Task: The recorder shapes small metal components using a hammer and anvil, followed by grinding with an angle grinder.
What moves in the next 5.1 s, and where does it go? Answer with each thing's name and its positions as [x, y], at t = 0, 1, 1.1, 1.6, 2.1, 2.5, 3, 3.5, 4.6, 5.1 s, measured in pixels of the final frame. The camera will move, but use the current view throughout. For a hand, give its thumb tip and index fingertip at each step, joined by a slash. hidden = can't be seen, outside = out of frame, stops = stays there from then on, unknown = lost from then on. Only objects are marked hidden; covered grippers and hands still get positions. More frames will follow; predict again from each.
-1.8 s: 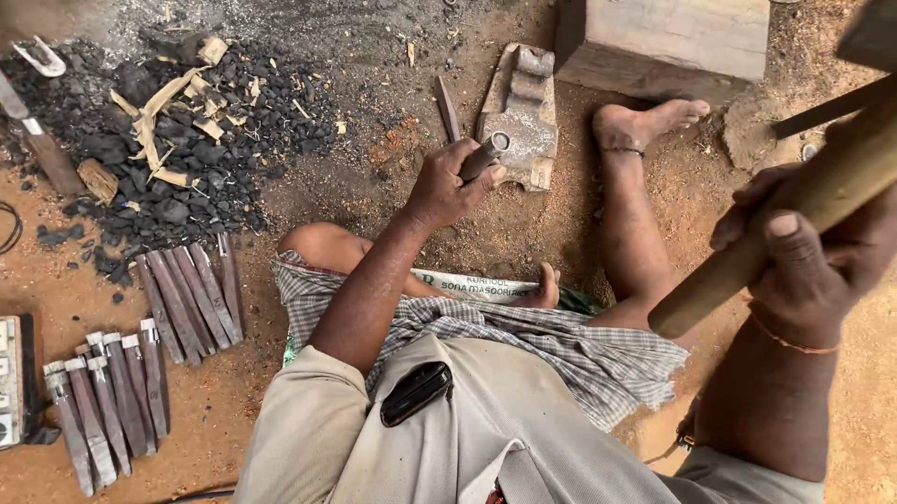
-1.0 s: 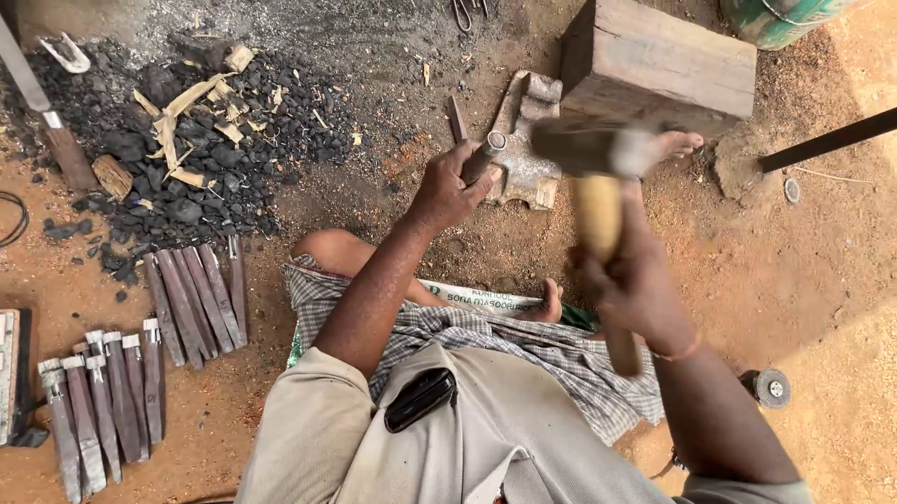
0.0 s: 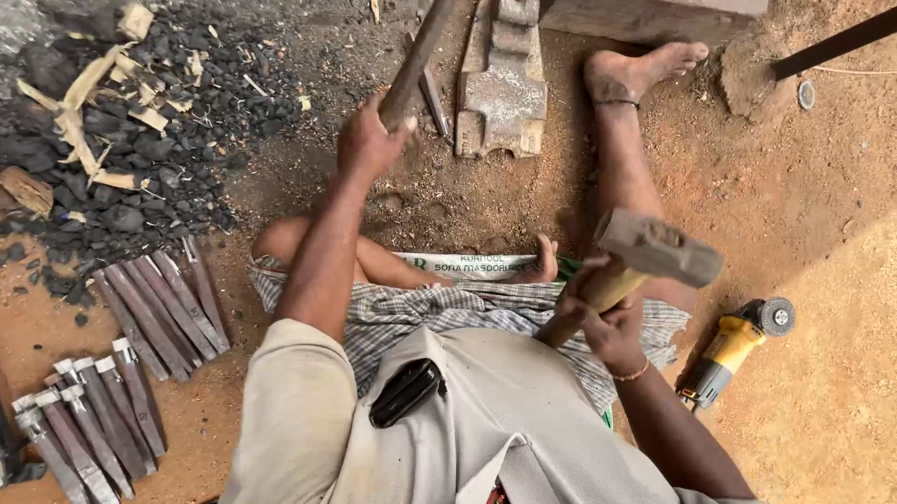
wooden-handled sledge hammer: [621, 277] [556, 206] [557, 209] [649, 64] [553, 60] [517, 104] [613, 81] [679, 50] [695, 55] [676, 36]
long tapered steel rod: [408, 77] [364, 120] [363, 114] [351, 107] [351, 104] [354, 104] [356, 113] [354, 111] [355, 119] [355, 119]
small metal ferrule ring: [457, 76] [474, 72] [482, 88] [477, 85] [478, 82] [480, 84] [481, 94] stops
left hand: [409, 125]/[386, 109] [381, 135]/[360, 112] [378, 129]/[362, 106] [394, 117]/[362, 101] [395, 116]/[368, 96] [392, 114]/[375, 83] [403, 115]/[370, 105] [403, 110]/[369, 115] [407, 99]/[390, 105] [409, 86]/[391, 99]
right hand: [575, 300]/[590, 269] [539, 249]/[533, 231] [540, 258]/[537, 246] [599, 129]/[587, 120] [540, 97]/[535, 101] [501, 142]/[511, 143] [547, 122]/[554, 113] [619, 83]/[611, 49] [610, 95]/[598, 80] [633, 82]/[599, 71]

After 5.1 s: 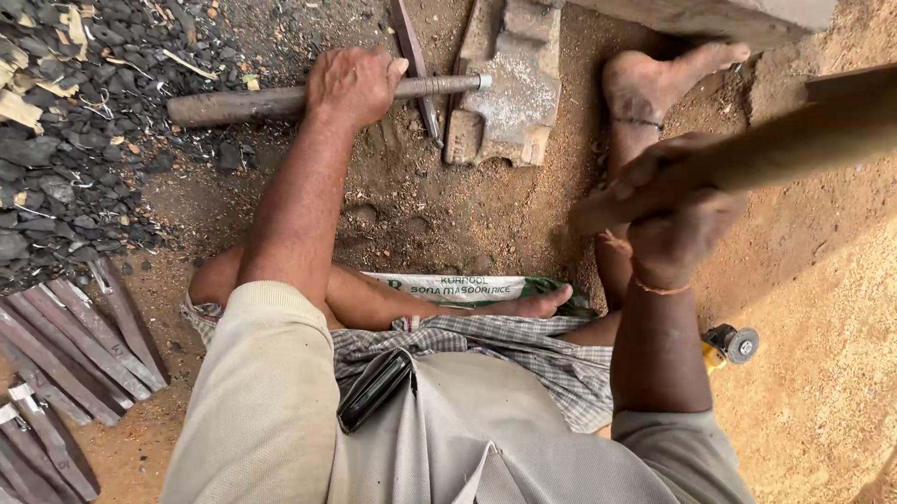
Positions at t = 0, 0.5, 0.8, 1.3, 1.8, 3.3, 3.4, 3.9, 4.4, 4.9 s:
wooden-handled sledge hammer: [785, 150] [672, 110] [525, 140] [760, 157] [778, 150] outside outside outside [774, 282] [546, 261]
long tapered steel rod: [325, 98] [320, 91] [324, 96] [324, 100] [324, 94] [404, 75] [403, 84] [368, 70] [370, 71] [423, 145]
small metal ferrule ring: [485, 81] [485, 76] [485, 82] [484, 82] [486, 75] [474, 11] [439, 22] outside outside [498, 99]
left hand: [397, 62]/[372, 73] [393, 62]/[371, 86] [404, 66]/[374, 83] [416, 94]/[385, 97] [418, 84]/[377, 97] [430, 94]/[391, 95] [422, 109]/[399, 107] [402, 103]/[380, 95] [399, 114]/[386, 96] [418, 171]/[401, 145]
right hand: [714, 196]/[664, 151] [629, 178]/[592, 172] [522, 171]/[523, 171] [640, 195]/[641, 135] [699, 198]/[671, 135] [861, 324]/outside [891, 399]/outside [695, 326]/[730, 337] [614, 312]/[652, 304] [525, 302]/[532, 267]

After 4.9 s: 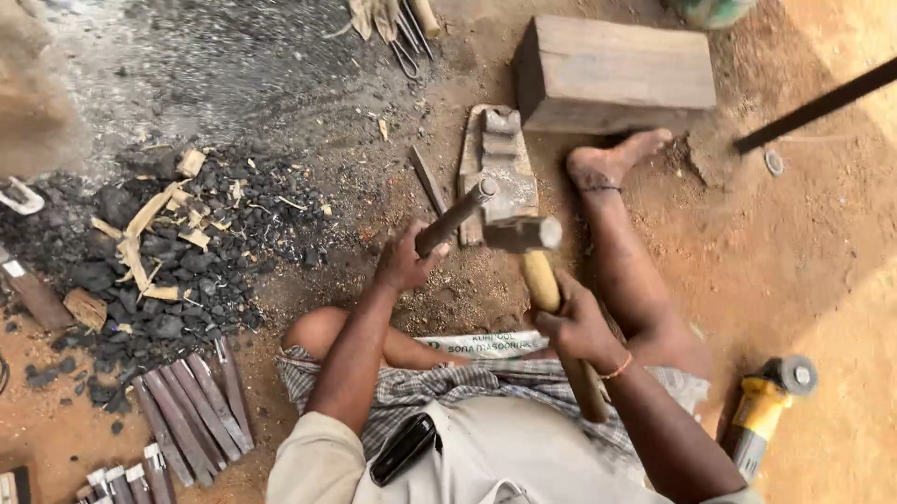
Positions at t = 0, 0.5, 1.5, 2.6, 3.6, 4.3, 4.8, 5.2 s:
wooden-handled sledge hammer: [541, 283] [611, 332] [542, 225] [637, 263] [637, 208] [533, 224] [522, 234] [529, 231]
long tapered steel rod: [442, 227] [393, 260] [418, 259] stops
small metal ferrule ring: [486, 188] [493, 210] [483, 199] stops
left hand: [440, 245]/[426, 229] [397, 276]/[387, 260] [427, 256]/[420, 243] [444, 254]/[431, 257] [447, 243]/[433, 255] [446, 247]/[434, 247] [444, 242]/[435, 249] [455, 245]/[437, 248]
right hand: [534, 319]/[531, 289] [585, 385]/[588, 358] [530, 255]/[538, 252] [567, 262]/[583, 252] [567, 205]/[582, 201] [523, 250]/[528, 248] [517, 267]/[529, 256] [514, 249]/[526, 244]

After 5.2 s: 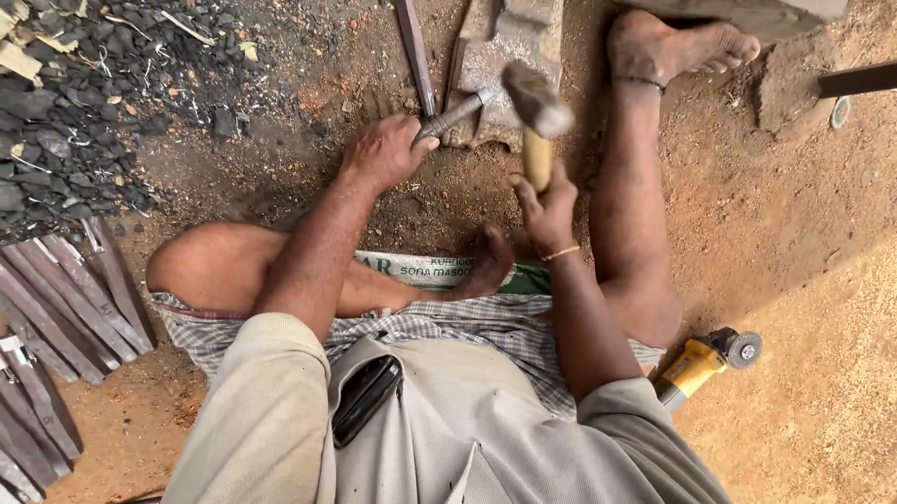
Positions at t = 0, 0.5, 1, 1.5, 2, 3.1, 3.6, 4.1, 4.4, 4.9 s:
wooden-handled sledge hammer: [537, 154] [547, 158] [541, 162] [559, 172] [574, 169] [526, 161] [536, 150] stops
long tapered steel rod: [381, 161] [379, 162] [383, 163] [382, 162] [377, 161] [350, 170] [346, 136] [342, 94] stops
small metal ferrule ring: [484, 95] [483, 98] [484, 97] [483, 98] [483, 95] [478, 102] [446, 52] [405, 86] [324, 153] [370, 193]
left hand: [435, 145]/[412, 142] [426, 137]/[413, 140] [434, 134]/[416, 142] [438, 146]/[421, 149] [442, 135]/[418, 144] [479, 123]/[461, 86] [449, 65]/[433, 43] unknown
right hand: [512, 175]/[528, 169] [524, 178]/[539, 184] [521, 178]/[537, 178] [530, 184]/[540, 187] [545, 188]/[546, 170] [503, 199]/[516, 196] [527, 191]/[553, 170] [495, 209]/[512, 181] [455, 219]/[462, 184] [408, 246]/[399, 196]

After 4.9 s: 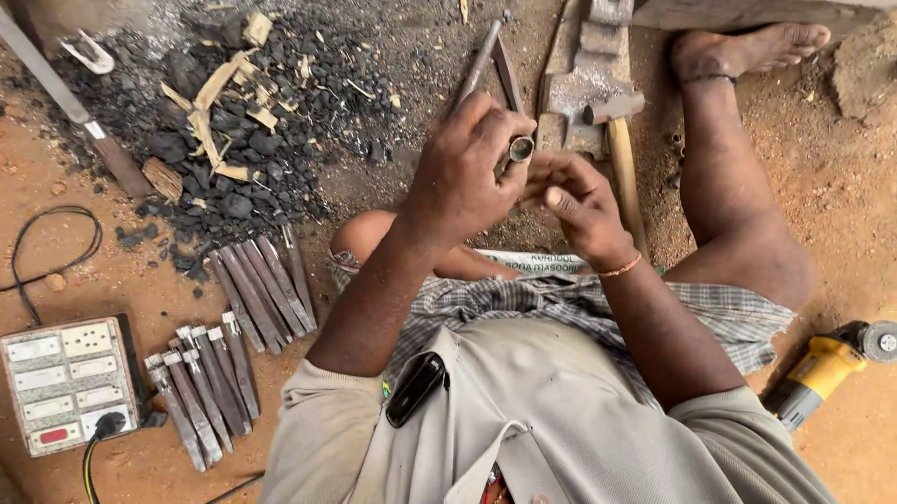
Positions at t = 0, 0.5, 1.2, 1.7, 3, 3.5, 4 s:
wooden-handled sledge hammer: [621, 154] [621, 154] [698, 147] [647, 128] [659, 147] stops
small metal ferrule ring: [520, 148] [607, 159] [567, 111] [566, 110] [617, 161] [599, 163] [587, 113]
dark wooden knife handle: [506, 73] [506, 73] [506, 73] [506, 73] [506, 73] [505, 92] [509, 97]
left hand: [520, 161]/[524, 127] [593, 171]/[612, 142] [566, 122]/[564, 105] [567, 123]/[562, 107] [601, 176]/[594, 141] [518, 113]/[501, 99] [513, 107]/[499, 104]
right hand: [537, 203]/[525, 173] [611, 188]/[623, 162] [650, 170]/[679, 152] [615, 156]/[638, 150] [625, 162]/[607, 149] [600, 172]/[603, 152] [584, 122]/[589, 105]

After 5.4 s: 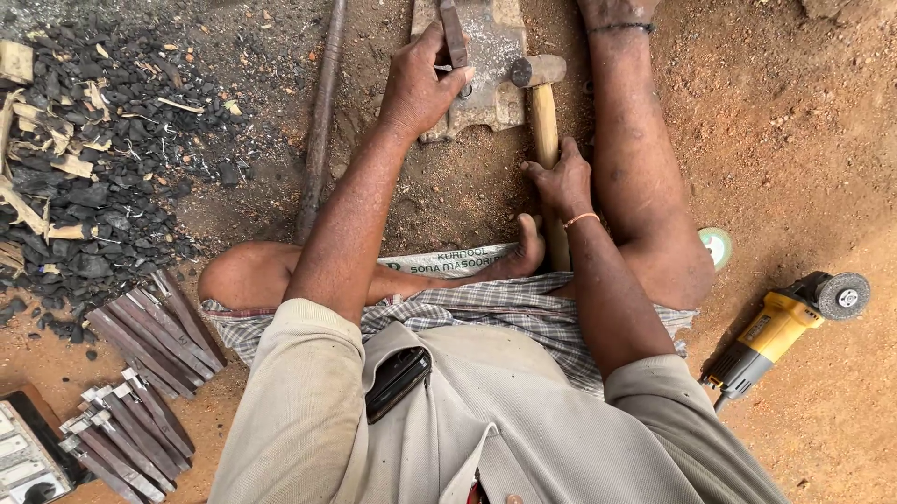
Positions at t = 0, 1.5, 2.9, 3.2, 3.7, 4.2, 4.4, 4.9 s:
wooden-handled sledge hammer: [545, 129] [543, 127] [689, 60] [625, 132] [538, 94] [549, 94] [529, 111] [501, 120]
small metal ferrule ring: [464, 90] hidden hidden hidden [452, 91] [476, 84] [481, 85] [471, 90]
dark wooden knife handle: [454, 39] [468, 41] [477, 58] [487, 51] [418, 107] [451, 130] stops
left hand: [471, 71]/[461, 40] [481, 63]/[469, 31] [482, 58]/[477, 50] [490, 55]/[484, 48] [423, 120]/[418, 97] [444, 172]/[433, 140] [449, 173]/[437, 146] [455, 170]/[445, 156]
right hand: [525, 166]/[555, 151] [525, 163]/[550, 150] [600, 116]/[670, 24] [580, 154]/[655, 21] [514, 129]/[548, 51] [521, 128]/[539, 81] [515, 127]/[528, 100] [504, 125]/[520, 122]

